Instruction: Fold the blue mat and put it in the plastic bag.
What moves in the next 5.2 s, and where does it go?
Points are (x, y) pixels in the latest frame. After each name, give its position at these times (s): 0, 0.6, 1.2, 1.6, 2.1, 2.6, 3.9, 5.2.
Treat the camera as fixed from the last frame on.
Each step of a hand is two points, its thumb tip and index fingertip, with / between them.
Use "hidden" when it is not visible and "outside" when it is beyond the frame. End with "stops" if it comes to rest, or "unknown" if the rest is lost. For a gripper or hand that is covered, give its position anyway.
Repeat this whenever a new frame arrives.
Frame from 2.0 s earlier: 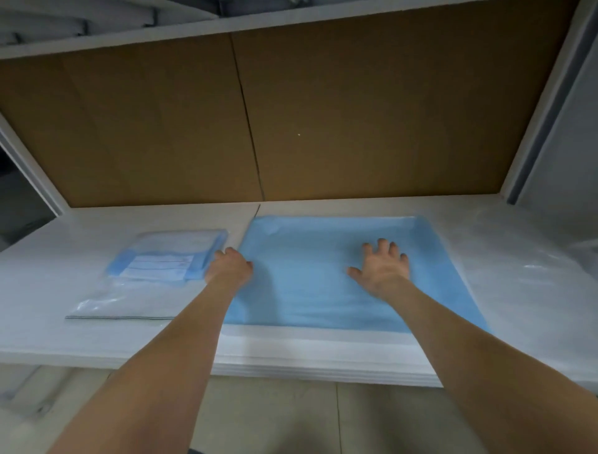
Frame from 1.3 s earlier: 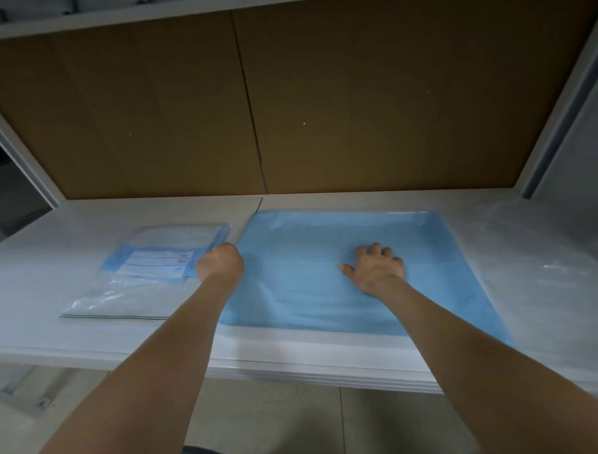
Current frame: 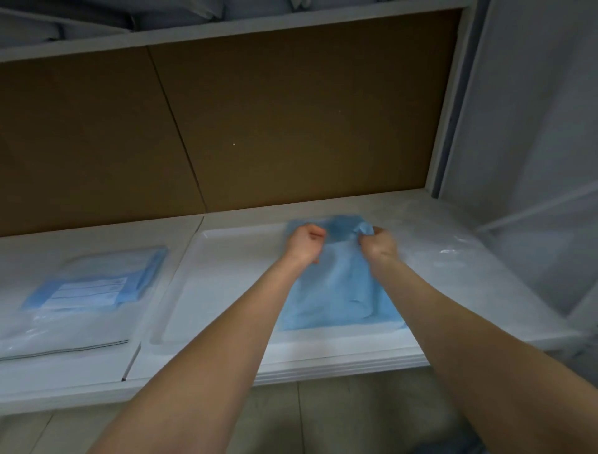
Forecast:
blue mat: (338, 276) (313, 275) (271, 281) (277, 278) (295, 260) (403, 238) (401, 284) (407, 275)
translucent white plastic tray: (271, 281) (258, 284) (203, 291) (199, 294) stops
left hand: (316, 236)/(323, 232) (269, 273)/(260, 274) (229, 272)/(218, 278) (256, 265)/(244, 268) (267, 209)/(266, 205) (371, 194)/(370, 189) (386, 249)/(376, 254) (372, 230)/(375, 225)
right hand: (361, 239)/(358, 236) (348, 259)/(344, 255) (310, 260)/(311, 257) (307, 256)/(319, 262) (332, 231)/(331, 229) (439, 206)/(438, 188) (451, 254)/(450, 251) (458, 238)/(453, 237)

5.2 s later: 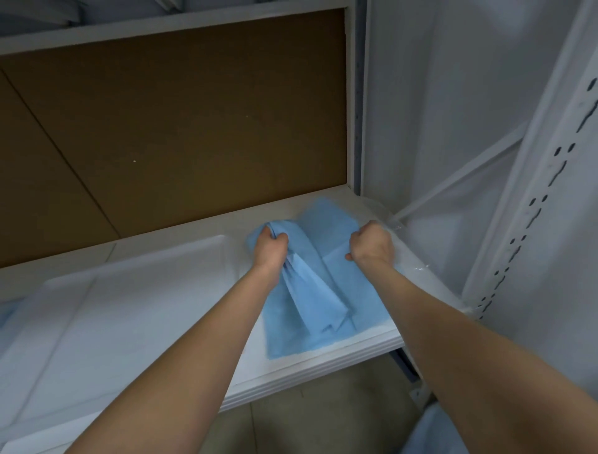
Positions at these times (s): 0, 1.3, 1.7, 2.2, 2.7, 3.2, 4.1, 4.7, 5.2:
blue mat: (320, 279) (285, 283) (267, 284) (273, 286) (307, 270) (314, 281) (320, 281) (299, 282) (321, 281)
left hand: (281, 238)/(285, 231) (140, 306)/(136, 303) (92, 290)/(93, 294) (112, 286)/(119, 294) (336, 224)/(328, 209) (270, 271)/(269, 257) (257, 275)/(253, 259) (233, 271)/(235, 277) (278, 255)/(279, 249)
right hand: (364, 234)/(361, 233) (239, 280)/(238, 279) (258, 290)/(260, 294) (244, 290)/(247, 292) (348, 194)/(325, 226) (354, 246)/(359, 247) (381, 258)/(379, 254) (306, 283)/(303, 274) (305, 249)/(306, 259)

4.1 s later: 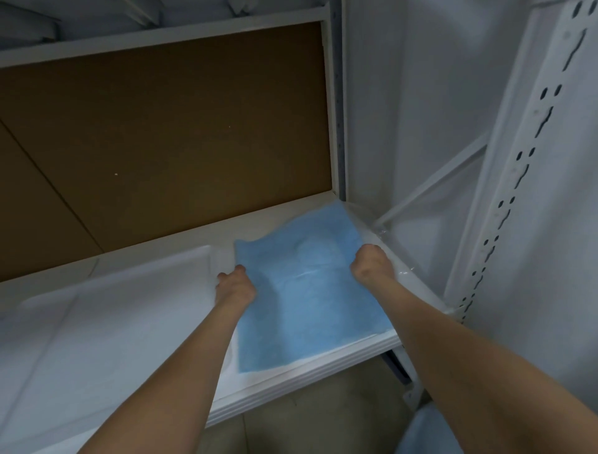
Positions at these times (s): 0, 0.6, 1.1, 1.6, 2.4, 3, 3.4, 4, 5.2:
blue mat: (306, 288) (285, 291) (306, 289) (325, 285) (321, 289) (303, 296) (295, 295) (289, 303) (303, 308)
left hand: (242, 285)/(239, 269) (218, 282)/(220, 289) (262, 264)/(264, 258) (294, 266)/(283, 254) (289, 283)/(287, 280) (272, 289)/(269, 284) (267, 296)/(252, 282) (260, 352)/(266, 328) (276, 272)/(266, 250)
right hand: (365, 263)/(363, 259) (291, 291)/(289, 282) (289, 258)/(290, 267) (341, 263)/(349, 266) (346, 269)/(349, 267) (328, 269)/(330, 269) (311, 275)/(322, 271) (333, 319)/(323, 319) (301, 242)/(297, 231)

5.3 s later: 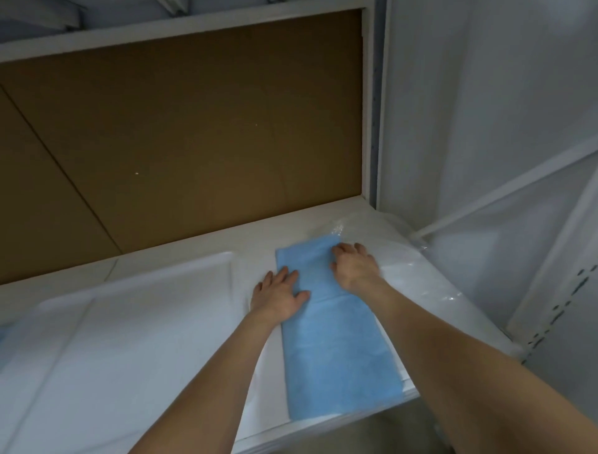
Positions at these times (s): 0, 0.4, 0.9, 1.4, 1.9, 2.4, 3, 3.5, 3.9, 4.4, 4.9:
blue mat: (334, 330) (329, 321) (328, 327) (324, 320) (317, 299) (319, 295) (317, 290) (318, 283) (318, 293) (324, 301) (328, 298)
left hand: (308, 289)/(296, 266) (286, 300)/(284, 276) (296, 382)/(291, 337) (295, 357)/(296, 354) (302, 346)/(298, 334) (292, 318)/(289, 321) (305, 324)/(302, 286) (297, 311)/(300, 308) (299, 319)/(288, 279) (288, 307)/(292, 311) (289, 311)/(288, 300)
right hand: (335, 259)/(335, 246) (355, 273)/(365, 256) (366, 361)/(383, 333) (314, 378)/(324, 325) (341, 321)/(334, 317) (352, 293)/(362, 309) (343, 298)/(345, 271) (336, 336)/(339, 297) (347, 279)/(340, 270) (346, 293)/(352, 292) (363, 285)/(365, 279)

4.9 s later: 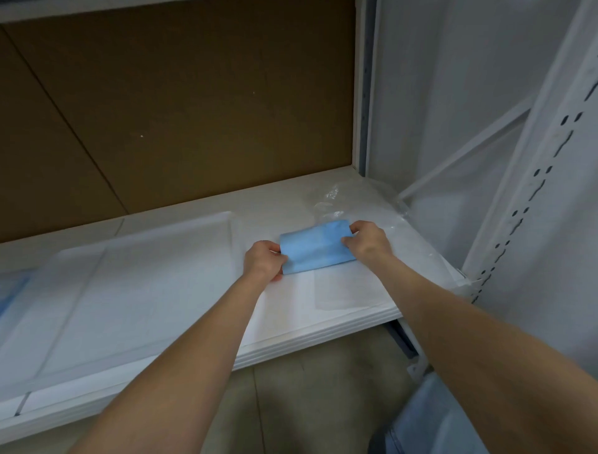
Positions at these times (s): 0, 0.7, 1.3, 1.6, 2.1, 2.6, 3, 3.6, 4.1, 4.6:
blue mat: (316, 247) (316, 249) (331, 223) (351, 237) (370, 236) (368, 240) (367, 262) (360, 247) (356, 230) (338, 230)
clear plastic zip bag: (381, 245) (381, 245) (381, 245) (381, 245) (339, 239) (326, 238) (326, 232) (325, 229) (345, 224) (339, 227)
left hand: (282, 257)/(281, 249) (289, 251)/(277, 239) (317, 224)/(312, 218) (341, 221)/(344, 211) (324, 258)/(314, 239) (336, 285)/(329, 262) (317, 252)/(323, 263) (332, 236)/(334, 239) (332, 234)/(340, 229) (339, 244)/(346, 239)
right hand: (346, 236)/(348, 232) (331, 234)/(343, 235) (348, 225)/(346, 214) (353, 224)/(358, 227) (377, 221)/(380, 217) (367, 225)/(371, 224) (367, 254)/(363, 254) (366, 234)/(362, 233) (343, 225)/(333, 229) (337, 245)/(339, 243)

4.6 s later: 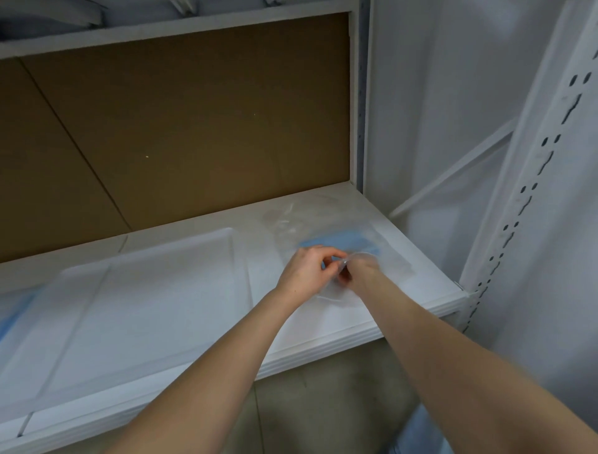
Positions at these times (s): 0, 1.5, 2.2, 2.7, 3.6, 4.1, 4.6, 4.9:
blue mat: (338, 245) (326, 247) (330, 254) (332, 264) (344, 264) (348, 265) (337, 269) (337, 268)
clear plastic zip bag: (338, 243) (322, 238) (328, 239) (327, 244) (333, 247) (343, 250) (340, 254) (337, 253)
left hand: (339, 259)/(345, 254) (313, 289)/(312, 265) (287, 221)/(280, 223) (271, 240)/(265, 237) (369, 216)/(365, 215) (382, 217)/(372, 220) (363, 222)/(356, 227) (360, 223)/(352, 227)
right hand: (337, 260)/(339, 258) (369, 250)/(369, 245) (368, 215)/(368, 218) (371, 221)/(371, 230) (376, 216)/(376, 218) stops

